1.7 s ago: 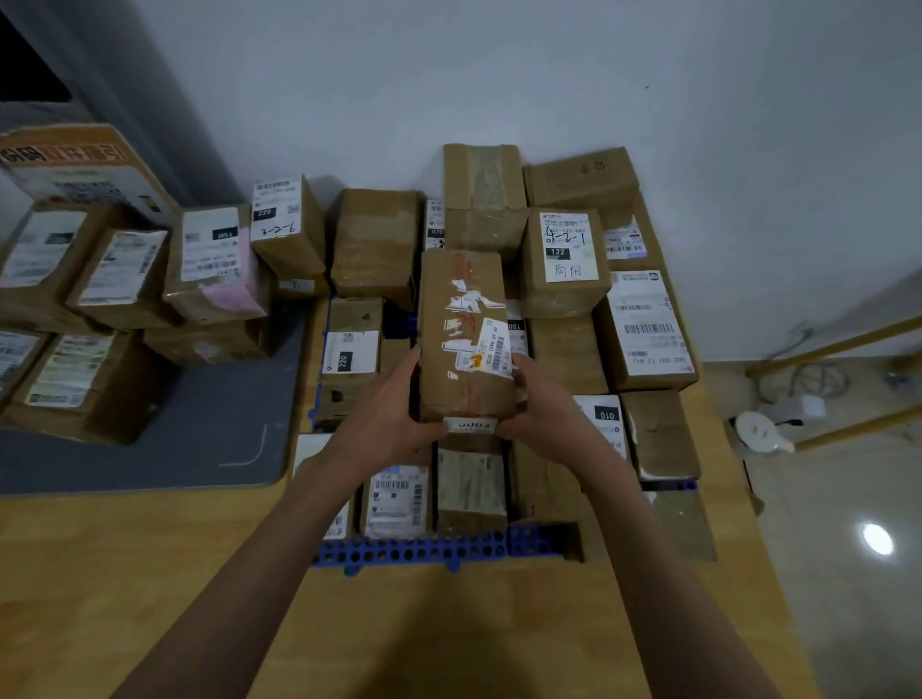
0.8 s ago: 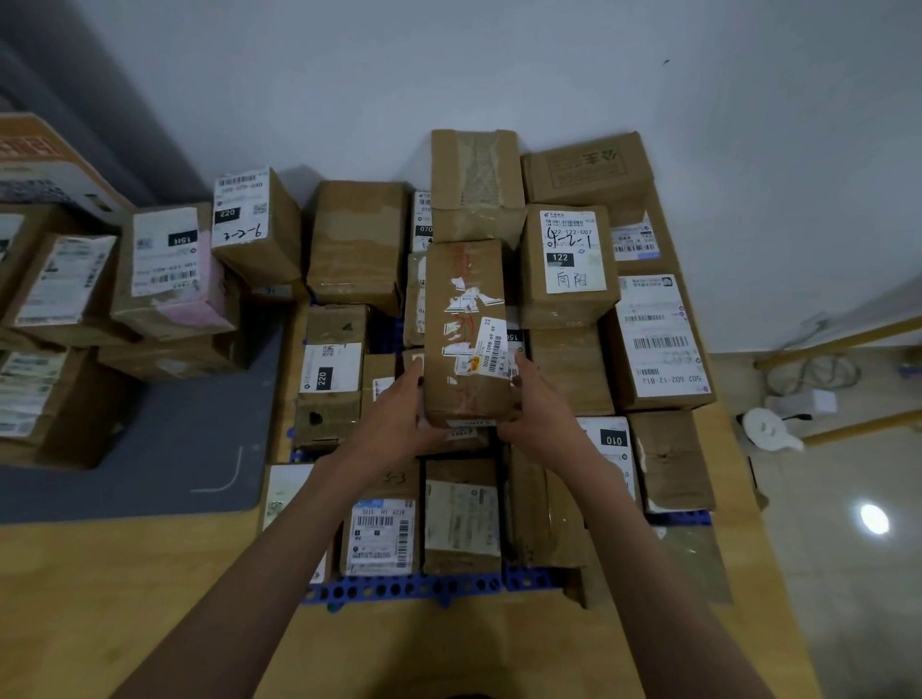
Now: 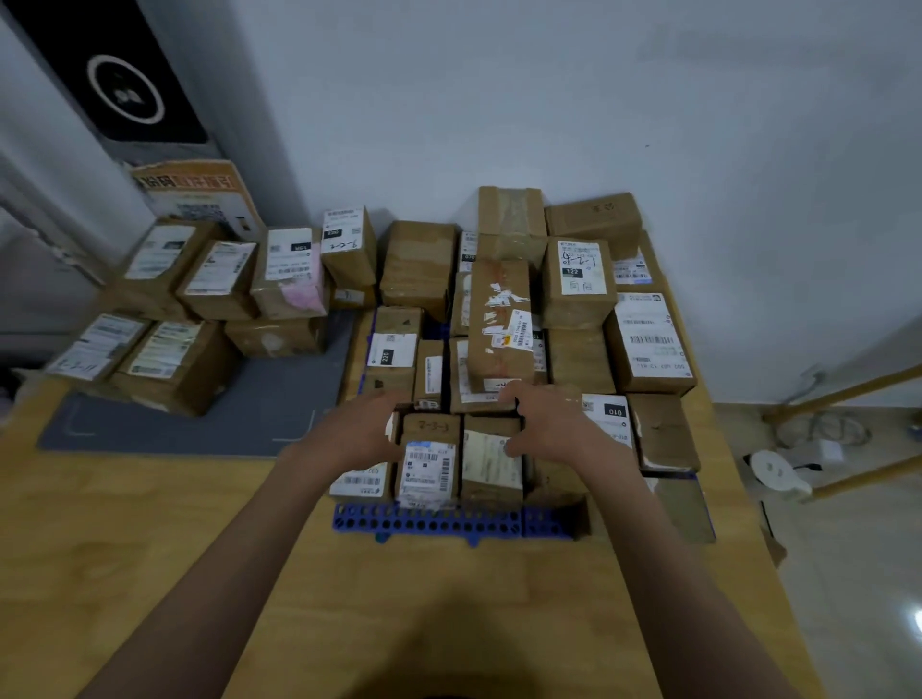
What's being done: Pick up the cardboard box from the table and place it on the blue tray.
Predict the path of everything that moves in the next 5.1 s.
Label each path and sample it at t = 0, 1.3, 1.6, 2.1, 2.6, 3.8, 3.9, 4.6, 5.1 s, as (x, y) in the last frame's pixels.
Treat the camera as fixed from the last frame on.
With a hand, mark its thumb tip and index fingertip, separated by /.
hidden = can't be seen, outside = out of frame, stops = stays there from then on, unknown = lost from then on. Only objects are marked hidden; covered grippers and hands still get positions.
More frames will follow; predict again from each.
cardboard box with white 032 label: (166, 264) (166, 264) (166, 264) (166, 264) (166, 264) (136, 292) (135, 311) (121, 343) (141, 404)
left hand: (405, 449)/(414, 387) (164, 549)/(176, 479) (130, 552)/(141, 486) (73, 457)/(89, 403) (95, 349)/(105, 325) (86, 334)/(89, 294) (82, 357)/(87, 319) (53, 393)/(81, 345) (75, 477)/(91, 403)
right hand: (504, 448)/(498, 396) (261, 520)/(266, 457) (219, 520)/(226, 461) (152, 430)/(178, 383) (138, 333)/(152, 309) (120, 320)/(139, 305) (117, 344)/(136, 328) (80, 384)/(132, 346) (87, 459)/(144, 404)

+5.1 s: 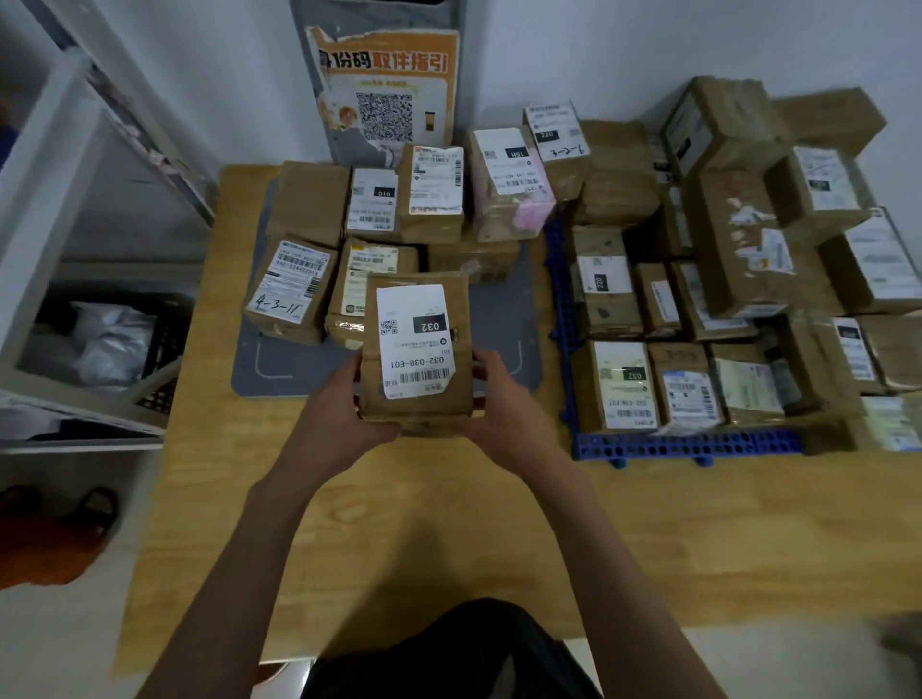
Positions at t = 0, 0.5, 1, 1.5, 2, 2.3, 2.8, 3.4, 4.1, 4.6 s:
cardboard box with white 032 label: (416, 347) (559, 394) (639, 399) (654, 360) (646, 254) (632, 228) (617, 243) (640, 239) stops
left hand: (403, 431)/(383, 350) (566, 479)/(541, 401) (655, 494)/(627, 411) (669, 443)/(653, 361) (662, 313)/(649, 265) (643, 276)/(628, 240) (627, 294)/(609, 250) (619, 319)/(601, 289) (524, 432)/(477, 386) (427, 419)/(390, 374)
right hand: (435, 413)/(460, 349) (618, 478)/(622, 401) (704, 493)/(709, 413) (717, 444)/(721, 375) (705, 303)/(708, 247) (688, 268)/(687, 221) (669, 280)/(684, 228) (699, 289)/(704, 264) (612, 384)/(583, 339) (506, 399)/(494, 368)

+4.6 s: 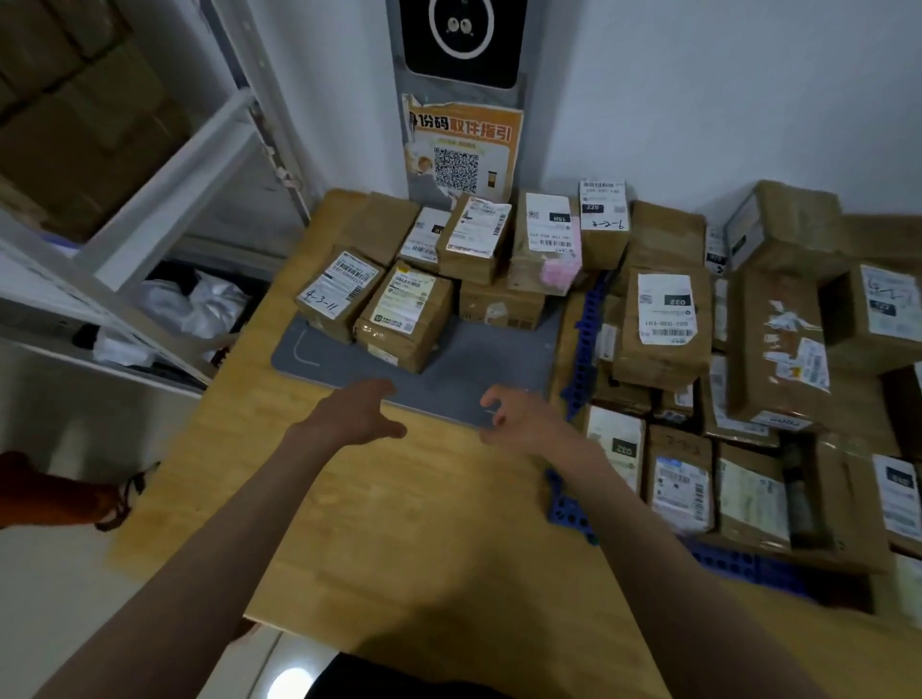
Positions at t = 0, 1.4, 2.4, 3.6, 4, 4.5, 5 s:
cardboard box with yellowish label: (405, 314) (408, 360) (520, 394) (729, 504) (862, 519) outside outside
left hand: (407, 428)/(392, 381) (382, 410)/(376, 361) (486, 459)/(483, 391) (691, 585)/(681, 490) (840, 604)/(817, 510) outside outside
right hand: (480, 430)/(481, 400) (410, 406)/(427, 379) (524, 475)/(566, 412) (753, 626)/(805, 545) (906, 649)/outside outside outside

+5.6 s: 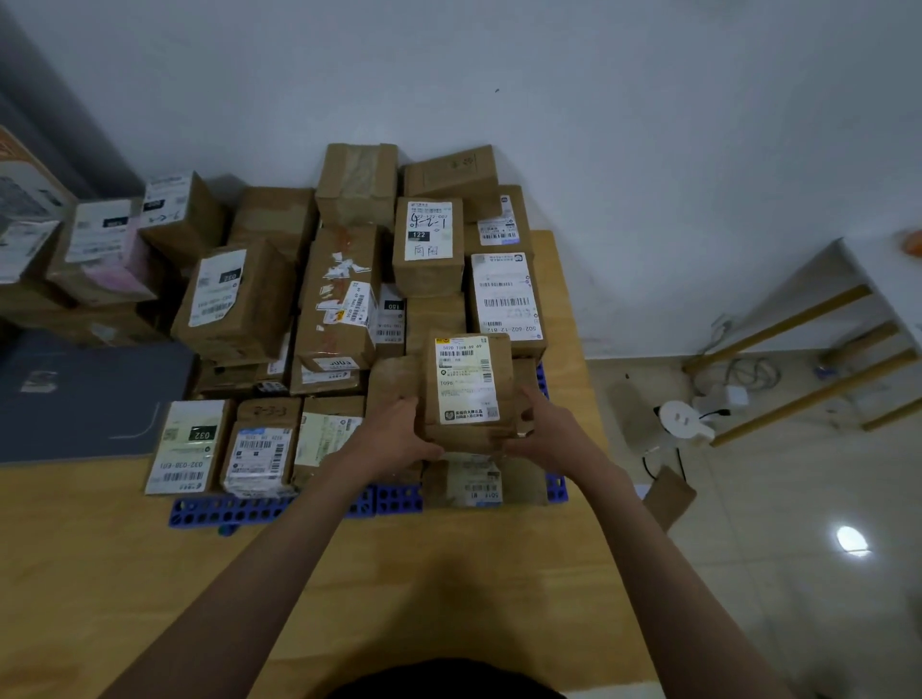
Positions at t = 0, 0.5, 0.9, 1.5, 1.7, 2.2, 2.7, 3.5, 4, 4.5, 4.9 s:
small cardboard box with orange-edged label: (23, 264) (23, 264) (23, 264) (23, 264) (23, 264) (23, 264) (23, 264) (23, 264) (13, 274) outside outside
cardboard box with pink tape: (105, 249) (105, 249) (105, 249) (105, 249) (105, 249) (105, 249) (105, 249) (102, 243) (106, 258) (64, 280) (48, 304)
left hand: (447, 450)/(426, 409) (364, 497)/(351, 442) (248, 531)/(244, 463) (92, 565)/(107, 490) (59, 560)/(71, 478) outside outside outside outside outside outside
right hand: (496, 448)/(508, 388) (437, 478)/(435, 442) (323, 508)/(319, 451) (169, 539)/(183, 477) (145, 535)/(153, 468) (70, 533)/(77, 469) (39, 478)/(55, 416) (60, 284)/(113, 252) (57, 293)/(117, 263) (2, 325)/(61, 287) outside/(44, 310)

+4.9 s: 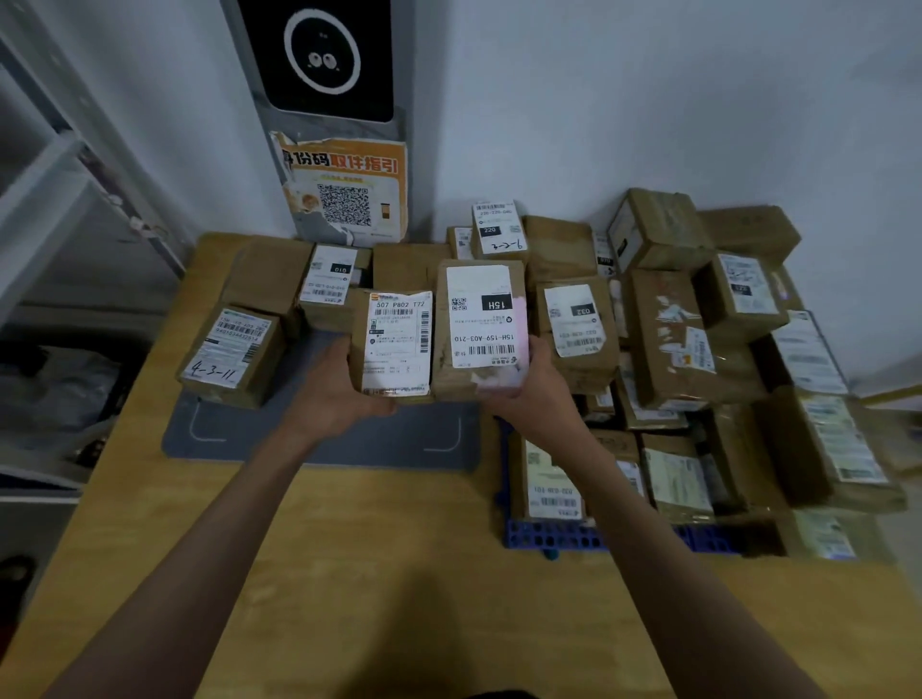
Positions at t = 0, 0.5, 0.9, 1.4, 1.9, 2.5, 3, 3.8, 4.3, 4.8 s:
small cardboard box with orange-edged label: (393, 346) (486, 430) (557, 488) (582, 463) (581, 449) (582, 433) (590, 424) stops
cardboard box with pink tape: (481, 327) (575, 406) (645, 469) (658, 455) (661, 444) (717, 473) (718, 485) (787, 417) (852, 346) (805, 329)
left hand: (397, 409)/(382, 354) (496, 504)/(463, 448) (582, 572)/(539, 494) (604, 528)/(559, 456) (635, 498)/(544, 436) (625, 480)/(547, 415) (614, 465)/(554, 401) (764, 438)/(747, 394) (830, 367)/(779, 278) (807, 366)/(773, 325)
right hand: (476, 383)/(514, 338) (588, 488)/(600, 421) (662, 550)/(680, 470) (674, 529)/(675, 463) (679, 496)/(700, 439) (734, 538)/(758, 475) (740, 555)/(759, 490) (836, 482)/(832, 426) outside/(906, 356) (888, 330)/(885, 327)

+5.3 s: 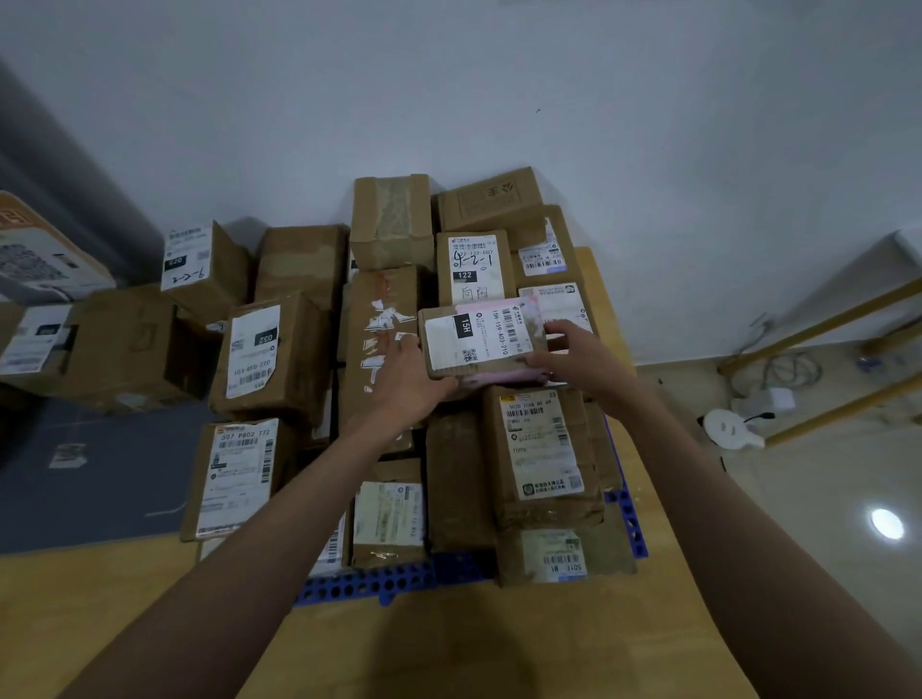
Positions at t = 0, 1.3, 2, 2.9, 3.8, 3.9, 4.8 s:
cardboard box marked 4-3-11: outside outside outside outside outside outside (17, 491)
left hand: (456, 378)/(423, 342) (443, 409)/(431, 352) (242, 537)/(231, 487) outside outside outside outside
right hand: (527, 354)/(534, 331) (519, 380)/(538, 352) (328, 503)/(335, 461) (7, 618)/(35, 568) outside outside outside/(11, 462)

